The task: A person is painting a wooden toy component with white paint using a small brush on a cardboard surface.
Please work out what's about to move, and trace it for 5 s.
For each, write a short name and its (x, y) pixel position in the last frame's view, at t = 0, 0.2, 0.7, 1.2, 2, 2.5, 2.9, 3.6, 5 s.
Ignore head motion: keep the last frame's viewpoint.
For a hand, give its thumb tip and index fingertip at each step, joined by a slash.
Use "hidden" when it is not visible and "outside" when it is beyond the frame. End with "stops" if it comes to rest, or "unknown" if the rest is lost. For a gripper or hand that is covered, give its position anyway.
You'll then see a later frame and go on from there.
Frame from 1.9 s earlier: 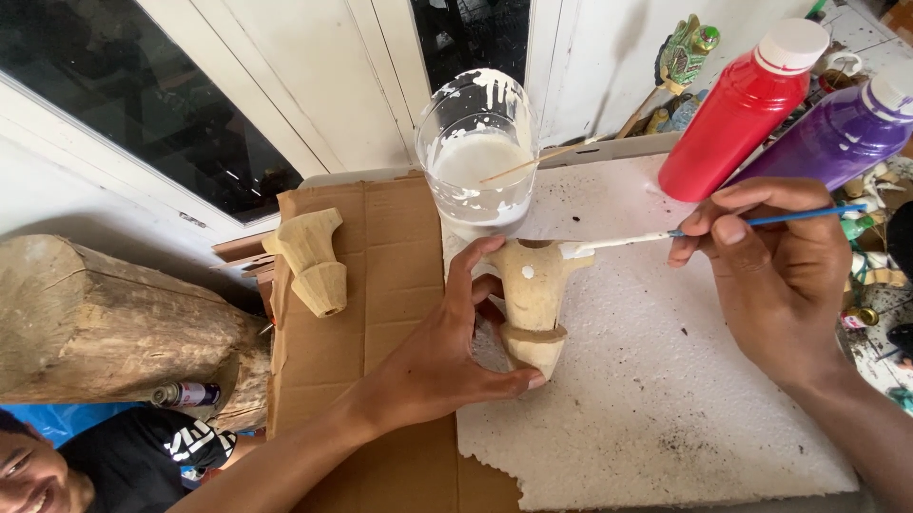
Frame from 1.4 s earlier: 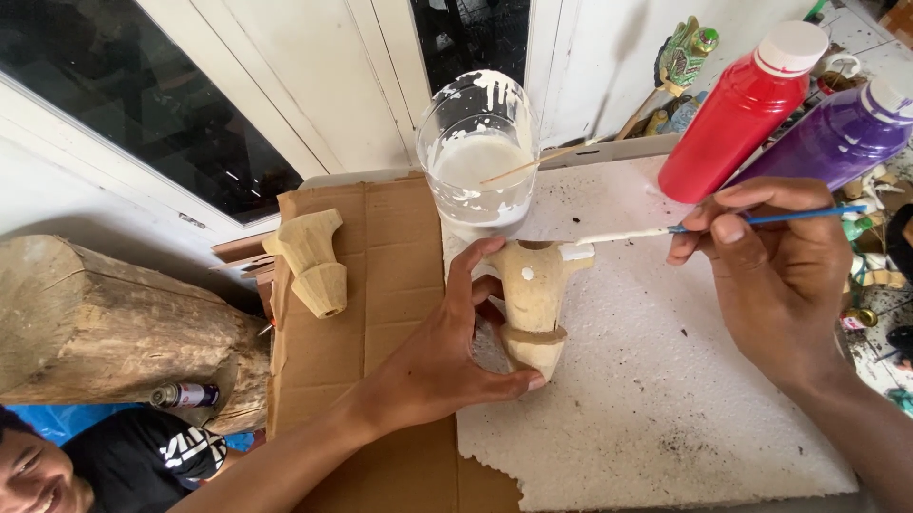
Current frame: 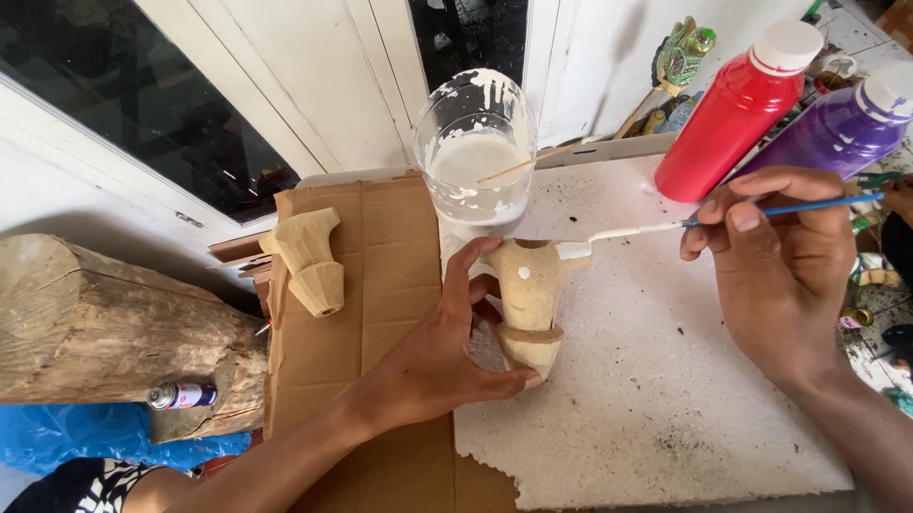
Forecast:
blue paintbrush with white-coated tip: (735, 218) (729, 224) (709, 242) (716, 241) (714, 243) (734, 234) (733, 233) (733, 233) (705, 229)
right hand: (742, 211)/(739, 194) (739, 222)/(736, 202) (711, 246)/(714, 221) (723, 243)/(729, 222) (718, 243)/(722, 224) (741, 230)/(751, 216) (740, 227)/(746, 212) (739, 225)/(747, 212) (707, 230)/(705, 210)

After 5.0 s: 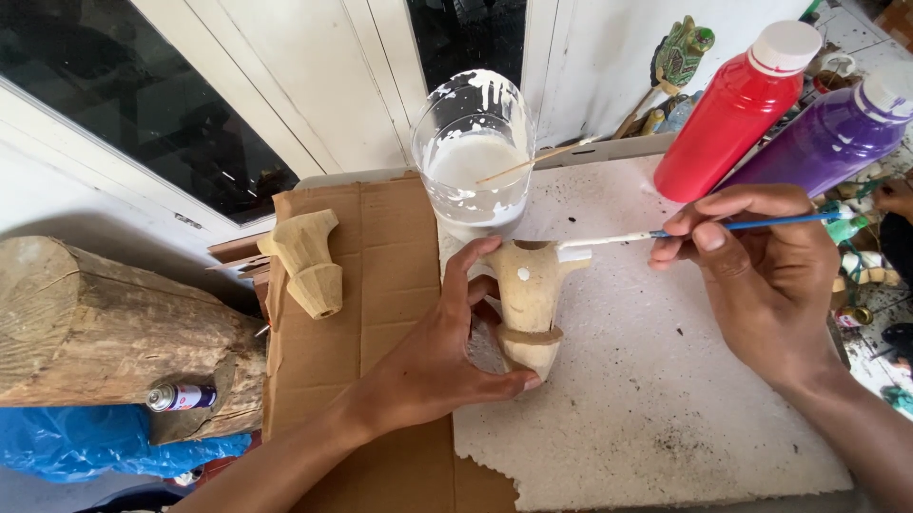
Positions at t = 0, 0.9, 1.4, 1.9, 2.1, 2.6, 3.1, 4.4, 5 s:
wooden toy torso with white paint marks: (529, 304) (530, 303) (529, 304) (529, 304) (529, 304) (536, 291) stops
blue paintbrush with white-coated tip: (703, 229) (709, 225) (716, 220) (713, 220) (728, 219) (762, 219) (758, 226) (757, 244) (746, 248)
left hand: (540, 383)/(502, 243) (537, 382)/(503, 245) (539, 382)/(502, 243) (540, 380)/(503, 244) (538, 383)/(501, 244) (542, 368)/(499, 237) (537, 346)/(505, 257) (539, 340)/(476, 241) (532, 341)/(490, 237)
right hand: (705, 231)/(704, 211) (717, 223)/(718, 204) (729, 218)/(723, 199) (723, 217)/(717, 199) (743, 217)/(738, 202) (805, 212)/(802, 201) (811, 227)/(808, 211) (771, 246)/(803, 228) (767, 254)/(788, 244)

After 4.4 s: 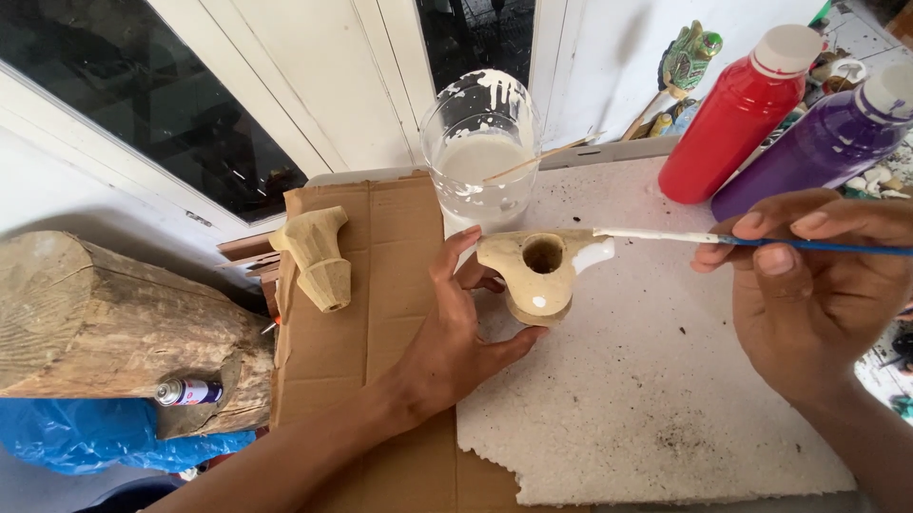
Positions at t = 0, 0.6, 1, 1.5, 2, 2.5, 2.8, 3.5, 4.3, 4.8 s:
wooden toy torso with white paint marks: (541, 278) (544, 282) (544, 282) (545, 279) (539, 271) (551, 326) (546, 316) (535, 314) (534, 313) (529, 309)
blue paintbrush with white-coated tip: (759, 242) (748, 246) (747, 252) (746, 250) (791, 193) (784, 225) (758, 249) (728, 257) (708, 292) (704, 222)
left hand: (543, 335)/(483, 236) (536, 337)/(497, 234) (534, 335)/(518, 267) (536, 332)/(517, 273) (525, 326)/(507, 277) (536, 391)/(525, 347) (535, 379)/(520, 340) (529, 375)/(516, 337) (528, 371)/(510, 337) (521, 370)/(510, 335)
right hand: (773, 244)/(804, 227) (768, 252)/(789, 242) (765, 254)/(789, 243) (764, 248)/(780, 241) (834, 193)/(845, 187) (825, 217)/(836, 207) (753, 243)/(775, 234) (719, 261)/(732, 241) (669, 286)/(690, 301) (683, 213)/(720, 201)

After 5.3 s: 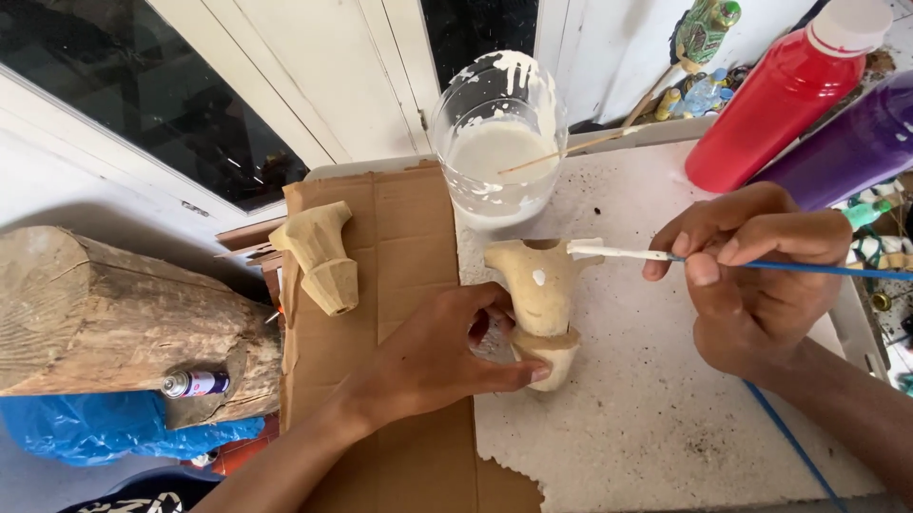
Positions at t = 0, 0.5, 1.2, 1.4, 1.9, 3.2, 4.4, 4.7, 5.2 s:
blue paintbrush with white-coated tip: (739, 262) (736, 231) (738, 230) (751, 231) (727, 256) (755, 233) (726, 234) (734, 229) (744, 231)
right hand: (698, 252)/(733, 254) (696, 223)/(733, 234) (703, 222)/(734, 229) (710, 222)/(744, 230) (663, 253)/(708, 246) (697, 231)/(735, 229) (675, 234)/(710, 230) (683, 221)/(718, 226) (688, 228)/(723, 232)

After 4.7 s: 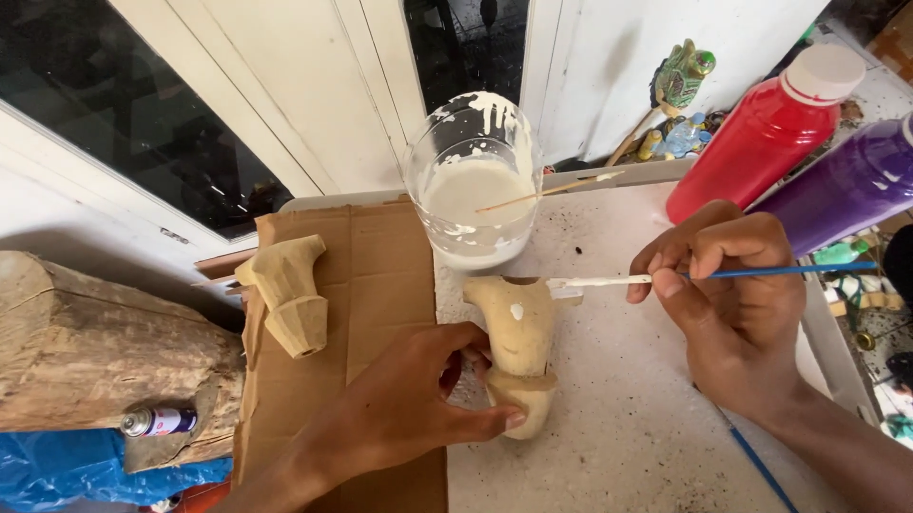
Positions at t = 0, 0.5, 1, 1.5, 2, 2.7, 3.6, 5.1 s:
wooden toy torso with white paint marks: (519, 348) (518, 348) (518, 350) (518, 349) (517, 349) (519, 350) (540, 349) (591, 291)
blue paintbrush with white-coated tip: (716, 275) (727, 277) (740, 268) (693, 262) (719, 273) (720, 281) (794, 283) (835, 236)
left hand: (516, 419)/(485, 385) (519, 418)/(480, 388) (516, 417)/(482, 389) (515, 418)/(486, 385) (513, 418)/(485, 385) (516, 418)/(482, 388) (537, 417)/(512, 364) (581, 351)/(570, 296)
right hand: (663, 265)/(699, 272) (669, 273)/(705, 279) (681, 258)/(723, 267) (645, 262)/(682, 257) (663, 273)/(703, 272) (668, 278)/(700, 279) (748, 272)/(792, 276) (776, 225)/(821, 228)

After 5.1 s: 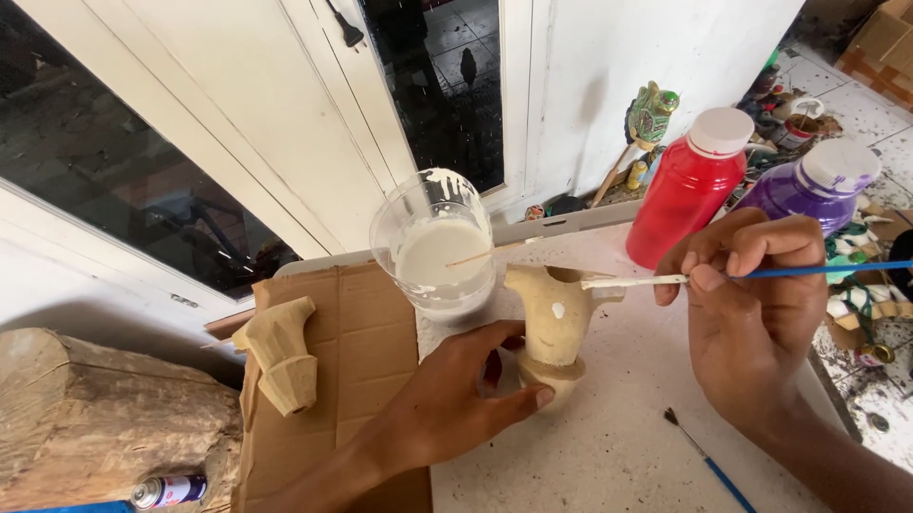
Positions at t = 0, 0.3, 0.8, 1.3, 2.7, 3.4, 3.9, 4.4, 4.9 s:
blue paintbrush with white-coated tip: (747, 274) (743, 279) (742, 279) (736, 289) (732, 297) (739, 295) (745, 289) (735, 290) (732, 296)
left hand: (547, 392)/(538, 340) (547, 394)/(531, 349) (545, 410)/(529, 352) (547, 406)/(523, 358) (545, 409)/(524, 362) (543, 410)/(525, 358) stops
right hand: (700, 266)/(734, 268) (699, 271)/(731, 273) (693, 276)/(727, 274) (684, 275)/(722, 278) (682, 284)/(715, 284) (688, 281)/(719, 280) (703, 271)/(729, 276) (689, 281)/(715, 276) (695, 285)/(719, 280)

